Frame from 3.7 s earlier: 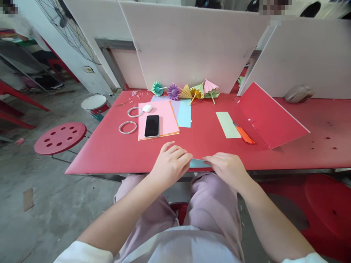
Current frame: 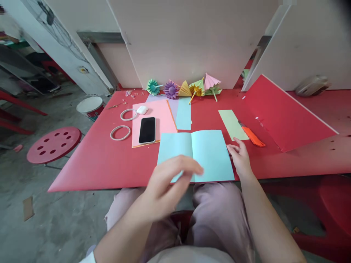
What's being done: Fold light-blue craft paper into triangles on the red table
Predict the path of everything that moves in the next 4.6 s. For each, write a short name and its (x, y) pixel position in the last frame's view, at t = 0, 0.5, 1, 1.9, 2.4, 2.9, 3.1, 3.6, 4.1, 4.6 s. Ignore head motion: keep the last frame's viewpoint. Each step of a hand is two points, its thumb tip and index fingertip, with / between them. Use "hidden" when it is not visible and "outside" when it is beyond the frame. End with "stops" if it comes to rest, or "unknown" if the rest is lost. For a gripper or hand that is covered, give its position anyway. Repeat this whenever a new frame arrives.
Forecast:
left hand: (184, 165)/(192, 165) (189, 140)/(192, 137) (189, 139)/(192, 132) (189, 140)/(192, 132) (190, 140)/(191, 132) (190, 143)/(190, 133) unknown
right hand: (229, 145)/(233, 138) (220, 136)/(223, 141) (223, 139)/(224, 146) (222, 142)/(223, 147) (223, 142)/(224, 148) (225, 147)/(225, 154) stops

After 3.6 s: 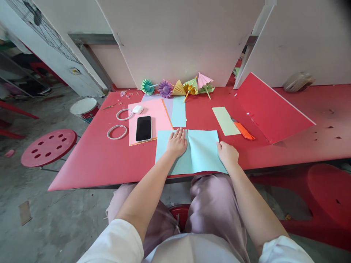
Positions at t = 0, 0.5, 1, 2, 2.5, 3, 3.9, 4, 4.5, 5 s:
light-blue paper sheet: (197, 152) (197, 152) (198, 151) (201, 151) (202, 144) (202, 138) (204, 140) stops
right hand: (218, 143)/(219, 149) (218, 143)/(220, 149) (219, 143)/(220, 149) (221, 148)/(224, 155) (231, 143)/(230, 142) (223, 136)/(223, 134) (223, 142)/(220, 140) stops

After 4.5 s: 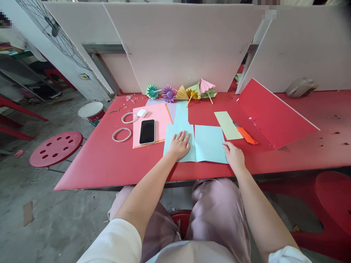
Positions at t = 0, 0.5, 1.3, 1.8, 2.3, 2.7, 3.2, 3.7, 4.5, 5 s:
right hand: (225, 146)/(223, 144) (226, 147)/(223, 145) (228, 148)/(231, 145) (229, 155)/(229, 149) stops

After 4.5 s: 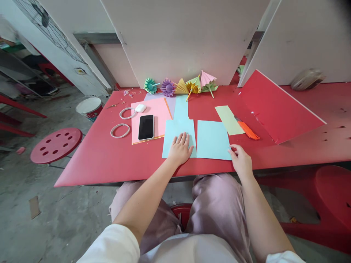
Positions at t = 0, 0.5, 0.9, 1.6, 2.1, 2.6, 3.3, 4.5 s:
light-blue paper sheet: (213, 140) (213, 139) (215, 140) (215, 140) (219, 140) (207, 147) (196, 156) (191, 159)
light-blue paper sheet: hidden hidden (180, 137) (179, 135) (180, 136) (173, 128) (170, 120) (170, 120)
right hand: (230, 151)/(230, 147) (231, 150)/(230, 147) (232, 150)/(231, 148) (232, 150)/(231, 149) (236, 150)/(232, 147) (227, 155)/(223, 152) (205, 180)/(203, 165) (215, 167)/(205, 162)

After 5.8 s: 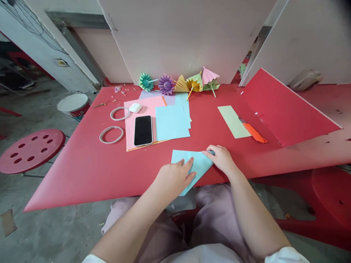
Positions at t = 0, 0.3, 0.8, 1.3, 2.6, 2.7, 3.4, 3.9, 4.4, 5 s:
left hand: (195, 172)/(193, 158) (211, 178)/(212, 166) (208, 180)/(207, 162) unknown

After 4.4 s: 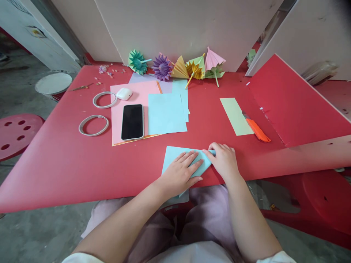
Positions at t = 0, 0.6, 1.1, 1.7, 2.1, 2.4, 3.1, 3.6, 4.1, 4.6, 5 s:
right hand: (205, 149)/(211, 152) (206, 149)/(211, 152) (207, 150)/(213, 152) (210, 149)/(214, 152) (211, 149)/(215, 152) stops

